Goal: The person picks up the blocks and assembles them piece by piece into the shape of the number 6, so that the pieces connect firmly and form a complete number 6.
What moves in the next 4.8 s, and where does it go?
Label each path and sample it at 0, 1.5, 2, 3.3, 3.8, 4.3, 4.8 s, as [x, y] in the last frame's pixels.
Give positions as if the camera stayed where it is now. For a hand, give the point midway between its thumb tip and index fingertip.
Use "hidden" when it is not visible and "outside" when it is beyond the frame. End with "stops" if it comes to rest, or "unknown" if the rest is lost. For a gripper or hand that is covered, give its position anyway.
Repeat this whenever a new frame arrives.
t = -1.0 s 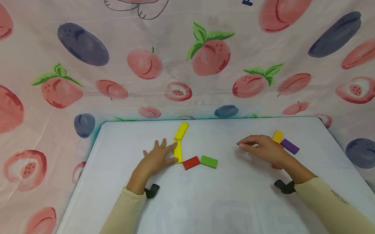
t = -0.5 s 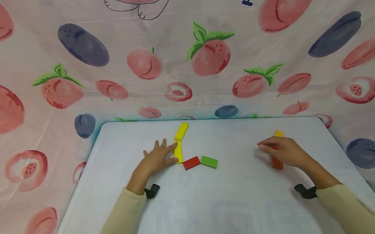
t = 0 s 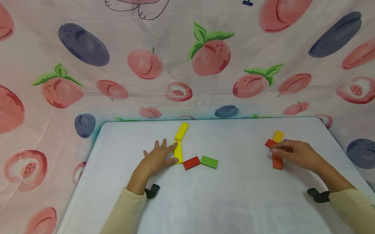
orange block: [278, 161] [278, 163] [272, 163] [245, 167] [239, 170] [234, 173] [227, 175]
right hand: [273, 150] [275, 159] [267, 157] [241, 162] [236, 165] [230, 167] [225, 169]

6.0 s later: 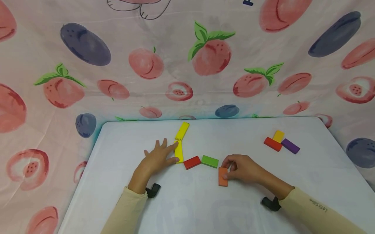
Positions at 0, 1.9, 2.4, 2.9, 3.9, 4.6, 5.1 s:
right hand: [223, 172] [223, 172] [223, 172] [223, 172] [226, 169] [237, 161] [246, 156]

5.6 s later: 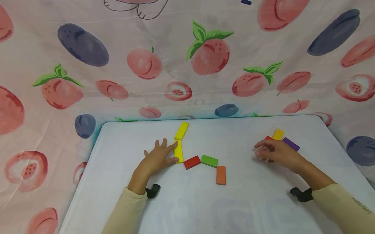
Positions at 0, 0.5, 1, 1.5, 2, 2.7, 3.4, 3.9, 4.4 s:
red block: [270, 139] [270, 139] [270, 139] [271, 143] [271, 145] [270, 154] [265, 161] [255, 167] [241, 172]
right hand: [255, 151] [263, 147] [268, 145] [273, 142] [274, 143] [271, 154] [262, 160] [251, 162] [242, 166]

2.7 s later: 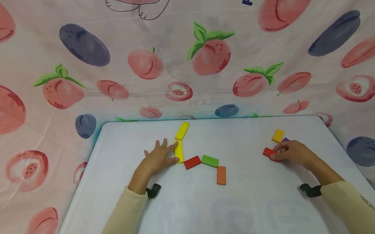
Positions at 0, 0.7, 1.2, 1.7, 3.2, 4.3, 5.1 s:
red block: [271, 154] [265, 162] [256, 167] [242, 172] [217, 181] [207, 185] [208, 188]
right hand: [272, 155] [262, 160] [251, 162] [243, 166] [221, 178] [211, 186] [212, 189]

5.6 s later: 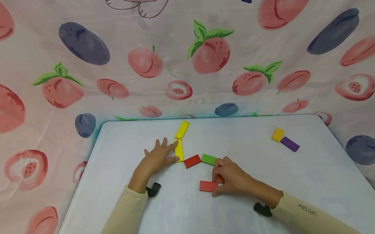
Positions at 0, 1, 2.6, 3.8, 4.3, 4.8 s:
right hand: [214, 189] [214, 189] [217, 188] [224, 175] [252, 144] [273, 136]

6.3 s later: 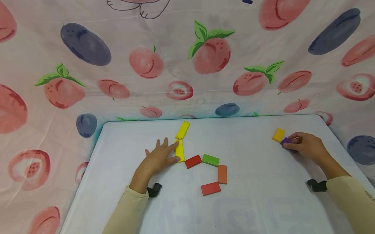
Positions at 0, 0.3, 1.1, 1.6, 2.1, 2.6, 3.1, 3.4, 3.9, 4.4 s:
purple block: [288, 142] [285, 143] [266, 148] [250, 154] [233, 157] [212, 160] [199, 170] [194, 173] [191, 180] [190, 182]
right hand: [287, 143] [285, 144] [262, 146] [247, 151] [231, 155] [213, 158] [199, 168] [194, 170] [190, 176] [189, 180]

